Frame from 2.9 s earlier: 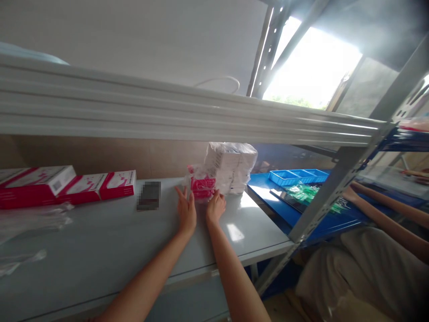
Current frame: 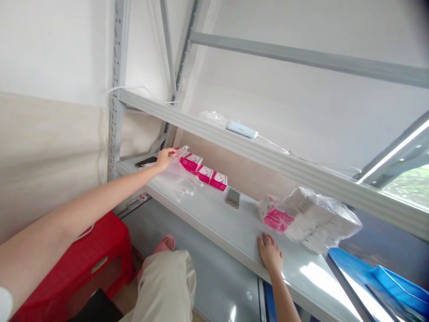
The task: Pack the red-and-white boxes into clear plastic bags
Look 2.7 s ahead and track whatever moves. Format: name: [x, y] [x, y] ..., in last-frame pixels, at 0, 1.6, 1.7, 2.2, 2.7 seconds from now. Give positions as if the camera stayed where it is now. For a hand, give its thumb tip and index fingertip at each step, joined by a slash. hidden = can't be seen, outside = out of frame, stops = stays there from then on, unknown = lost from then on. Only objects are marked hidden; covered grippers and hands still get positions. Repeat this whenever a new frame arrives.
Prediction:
clear plastic bag: [173, 172] [213, 217] [211, 218] [221, 230] [224, 226]
left hand: [175, 154]/[178, 155] [197, 241]/[205, 241] [205, 260]/[216, 265] [207, 228]/[215, 228] [207, 224]/[215, 219]
right hand: [261, 238]/[264, 233] [230, 224]/[222, 205] [228, 225]/[220, 206] [229, 227]/[229, 211] [246, 237]/[242, 226]

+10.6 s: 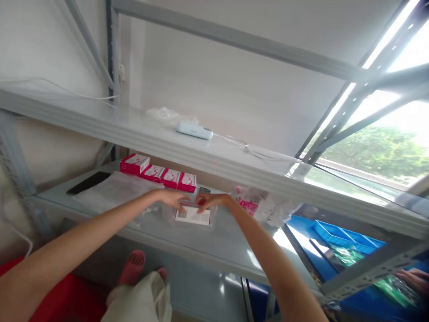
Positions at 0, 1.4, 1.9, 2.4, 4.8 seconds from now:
red-and-white box: [193, 214] hidden [187, 209] [190, 214] [186, 236]
clear plastic bag: [190, 219] [191, 214] [184, 216] [188, 214] [187, 230]
left hand: [184, 212]/[192, 198] [177, 216]/[182, 213] [175, 229]/[183, 230] unknown

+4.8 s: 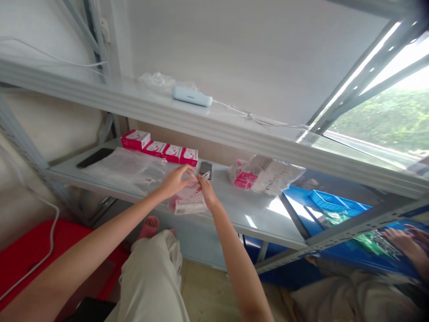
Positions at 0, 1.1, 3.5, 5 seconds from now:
red-and-white box: [189, 201] [189, 200] [250, 178] [250, 170]
clear plastic bag: [189, 195] [188, 195] [253, 176] [248, 166]
left hand: [193, 182]/[196, 175] [188, 179]/[188, 181] [240, 181]/[239, 171] [223, 189]/[228, 172]
right hand: [197, 174]/[193, 182] [199, 185]/[195, 188] [258, 180]/[262, 175] [261, 187]/[265, 181]

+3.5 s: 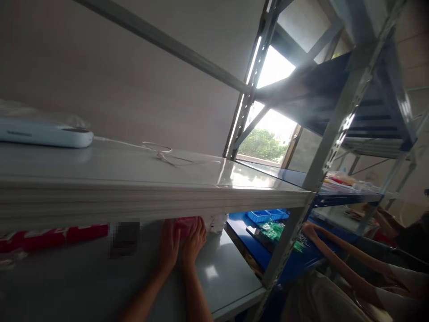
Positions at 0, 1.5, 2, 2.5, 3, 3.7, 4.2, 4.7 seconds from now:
red-and-white box: [186, 226] [183, 217] stops
clear plastic bag: [186, 226] [175, 217] stops
left hand: [176, 235]/[172, 220] [145, 270]/[147, 237] unknown
right hand: [194, 226]/[198, 217] [200, 234]/[203, 223] [173, 284]/[172, 268] [169, 296]/[167, 280] [165, 309]/[161, 292] unknown

